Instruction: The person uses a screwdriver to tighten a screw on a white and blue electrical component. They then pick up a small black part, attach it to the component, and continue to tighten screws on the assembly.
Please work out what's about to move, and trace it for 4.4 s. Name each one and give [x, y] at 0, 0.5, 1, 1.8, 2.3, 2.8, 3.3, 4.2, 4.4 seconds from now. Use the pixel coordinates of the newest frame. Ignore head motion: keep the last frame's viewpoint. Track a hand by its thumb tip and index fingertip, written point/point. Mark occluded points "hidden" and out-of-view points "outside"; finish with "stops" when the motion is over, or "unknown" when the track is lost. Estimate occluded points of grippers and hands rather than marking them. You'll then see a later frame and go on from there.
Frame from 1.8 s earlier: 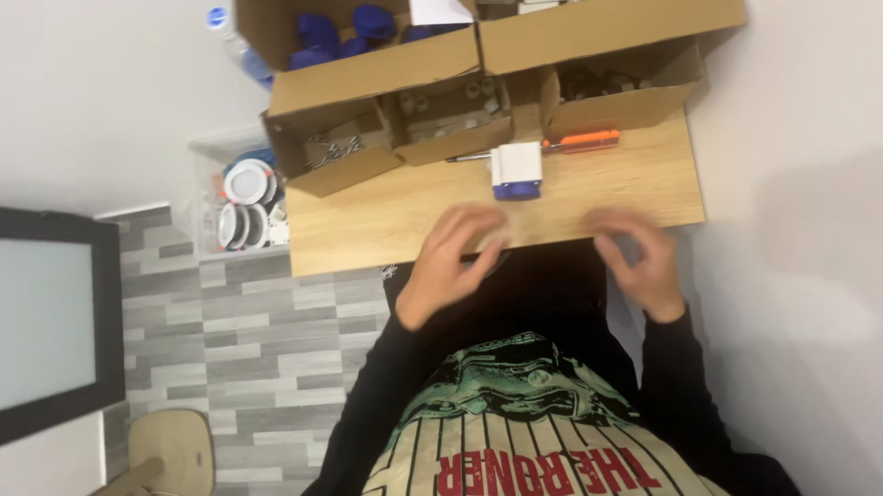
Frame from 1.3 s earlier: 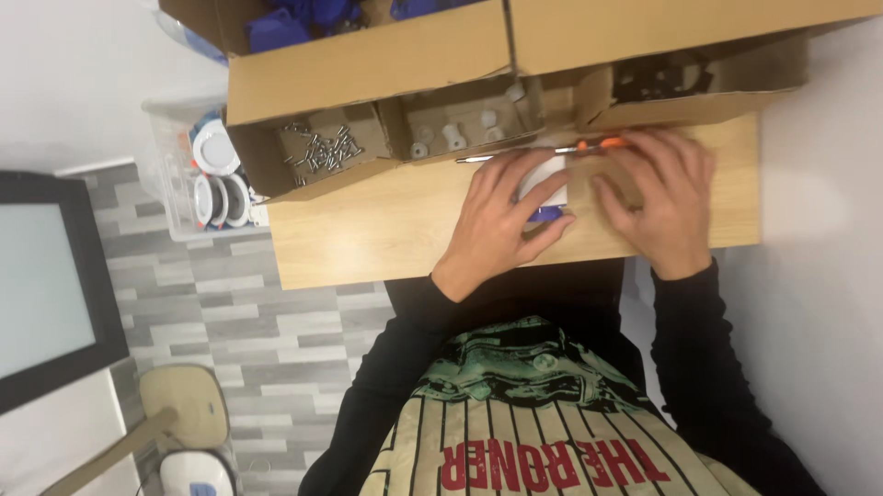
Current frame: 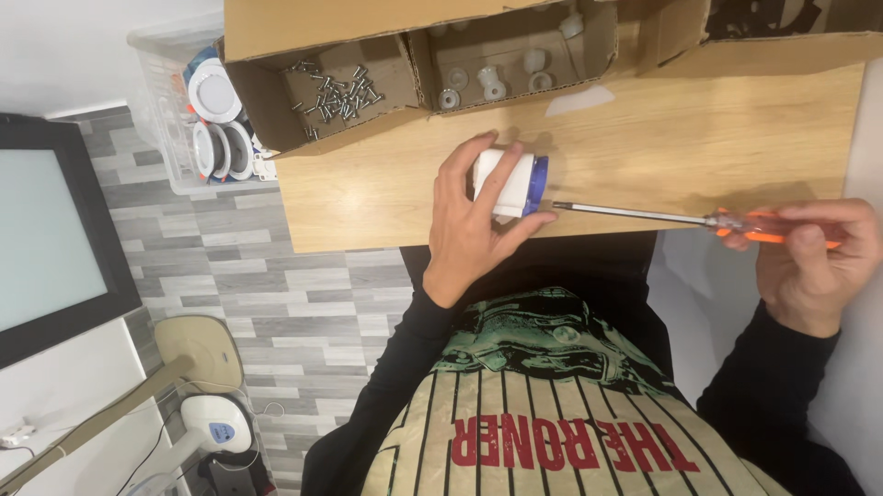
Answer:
orange-handled screwdriver: [701, 220] [675, 216] [676, 218] [666, 219] stops
right hand: [805, 231]/[790, 215] [764, 223]/[754, 208] [775, 220]/[753, 210] [721, 242]/[718, 213] [736, 213]/[710, 219] [714, 243]/[729, 225] [724, 224]/[722, 217] [717, 235]/[728, 223] [714, 238]/[736, 229]

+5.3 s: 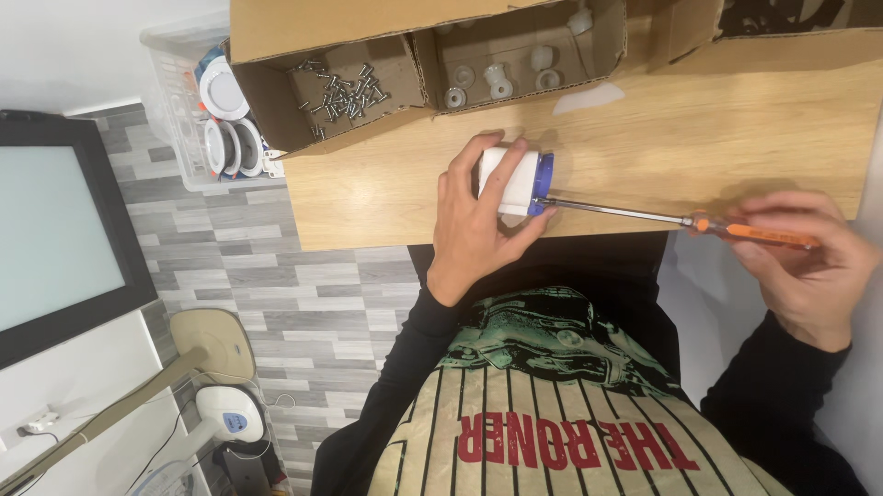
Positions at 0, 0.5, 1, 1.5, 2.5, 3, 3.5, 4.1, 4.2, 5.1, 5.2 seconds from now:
small silver screw: hidden hidden hidden hidden hidden hidden hidden hidden hidden [381, 174] [364, 169]
left hand: [553, 203]/[522, 145] [554, 203]/[523, 145] [553, 203]/[522, 145] [554, 202]/[523, 144] [552, 203]/[523, 144] [555, 201]/[525, 143] [558, 205]/[524, 142] [548, 230]/[538, 206] [539, 230]/[540, 219] [390, 180]/[374, 179] [374, 174]/[355, 174]
right hand: [731, 243]/[754, 217] [737, 234]/[742, 221] [748, 222]/[737, 216] [725, 251]/[747, 215] [740, 230]/[734, 220] [732, 244]/[743, 213] [729, 246]/[747, 237] [736, 244]/[755, 238] [734, 246]/[753, 238] [746, 242]/[769, 238] [744, 243]/[768, 238]

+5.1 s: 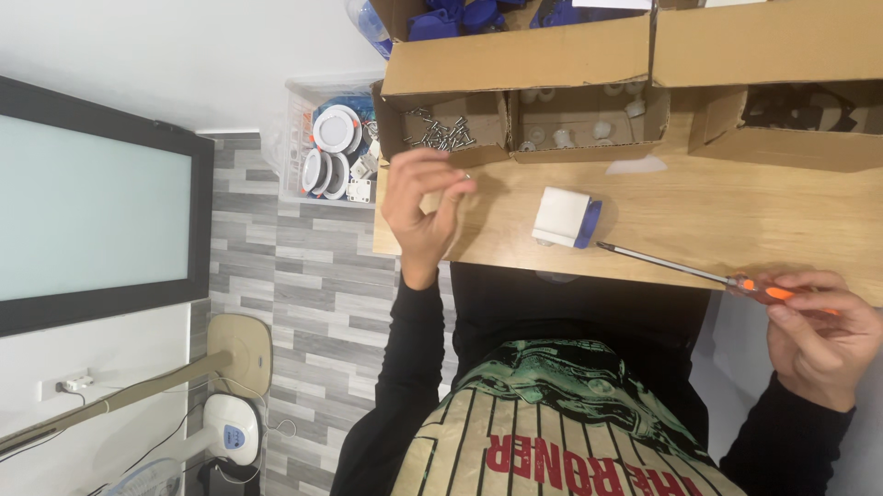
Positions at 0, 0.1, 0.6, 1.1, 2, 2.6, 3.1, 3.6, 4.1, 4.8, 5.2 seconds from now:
orange-handled screwdriver: [726, 280] [726, 280] [727, 282] [727, 281] [731, 281] [728, 274] [718, 276] [722, 282] [744, 281] [735, 265] [730, 268]
small silver screw: [468, 176] [458, 167] [446, 150] [442, 142] [459, 156] [576, 228] [585, 235] [587, 242] [584, 251] [587, 242] [586, 241]
left hand: [473, 182]/[462, 179] [465, 171]/[451, 171] [443, 151]/[442, 153] [428, 148]/[440, 143] [453, 163]/[454, 161] [573, 231]/[574, 225] [579, 238]/[582, 233] [573, 247]/[583, 241] [581, 266]/[572, 215] [594, 245]/[589, 204] [593, 246]/[588, 203]
right hand: [771, 308]/[791, 303] [769, 309]/[790, 304] [772, 312]/[791, 308] [771, 312]/[792, 309] [775, 312]/[795, 310] [804, 306]/[814, 285] [792, 305]/[802, 286] [783, 312]/[807, 296] [834, 301]/[859, 287] [815, 282]/[837, 266] [769, 293]/[831, 266]

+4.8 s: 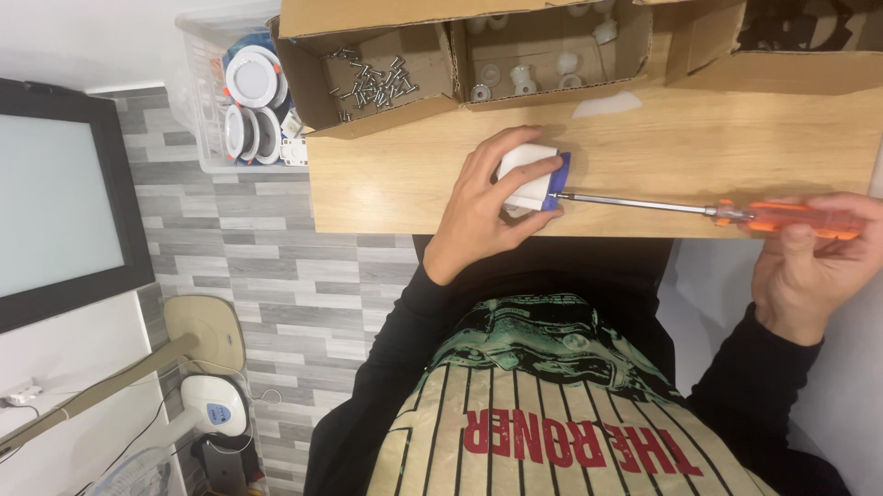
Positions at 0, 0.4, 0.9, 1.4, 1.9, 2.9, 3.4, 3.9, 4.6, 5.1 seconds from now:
orange-handled screwdriver: [712, 211] [707, 216] [706, 218] [704, 226] [700, 227] [694, 225] stops
right hand: [797, 228]/[817, 204] [748, 241]/[816, 209] [788, 231]/[800, 221] [769, 252]/[804, 237] [810, 232]/[791, 231] [812, 208]/[761, 225] [773, 233]/[786, 220] [744, 249]/[789, 229] [747, 254]/[795, 209] [801, 220]/[784, 220]

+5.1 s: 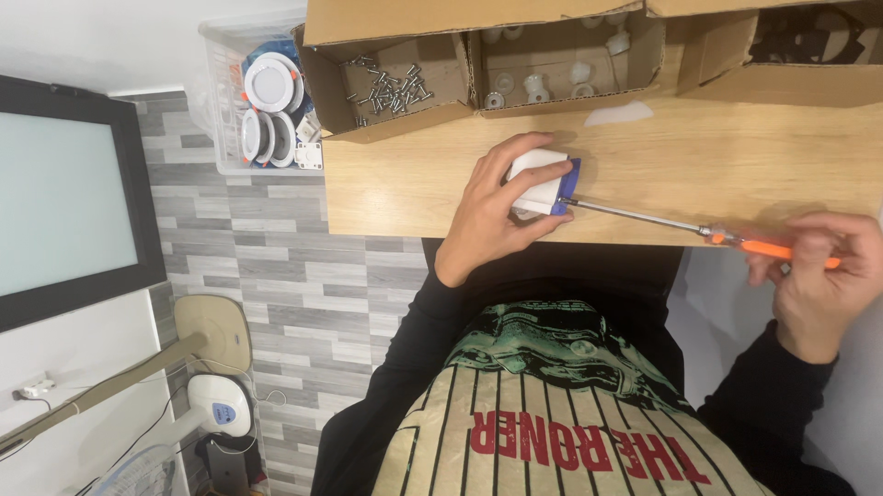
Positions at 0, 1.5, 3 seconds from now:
right hand: [815, 228]/[798, 228] [802, 225]/[793, 226] [773, 234]/[772, 235]

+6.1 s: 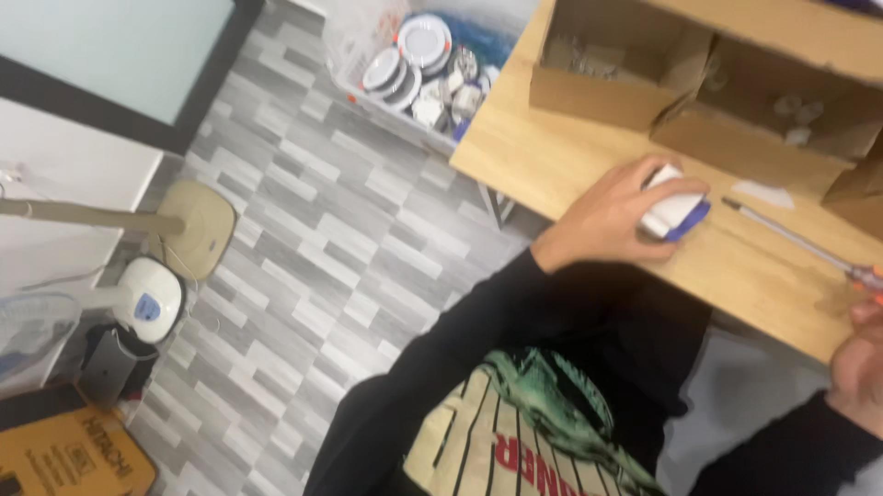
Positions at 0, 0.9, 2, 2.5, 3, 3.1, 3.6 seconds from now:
white and blue electrical socket: [673, 205] [683, 213] [443, 147] [379, 143] [403, 103] [418, 117] hidden
orange-handled screwdriver: [842, 266] [834, 274] hidden hidden [825, 272] stops
left hand: [678, 248]/[703, 189] [697, 253]/[711, 185] [416, 114]/[470, 112] [349, 130]/[394, 103] [387, 105]/[404, 94] [400, 114]/[420, 108] [432, 108]/[447, 114]
right hand: [875, 309]/[871, 305] outside unknown

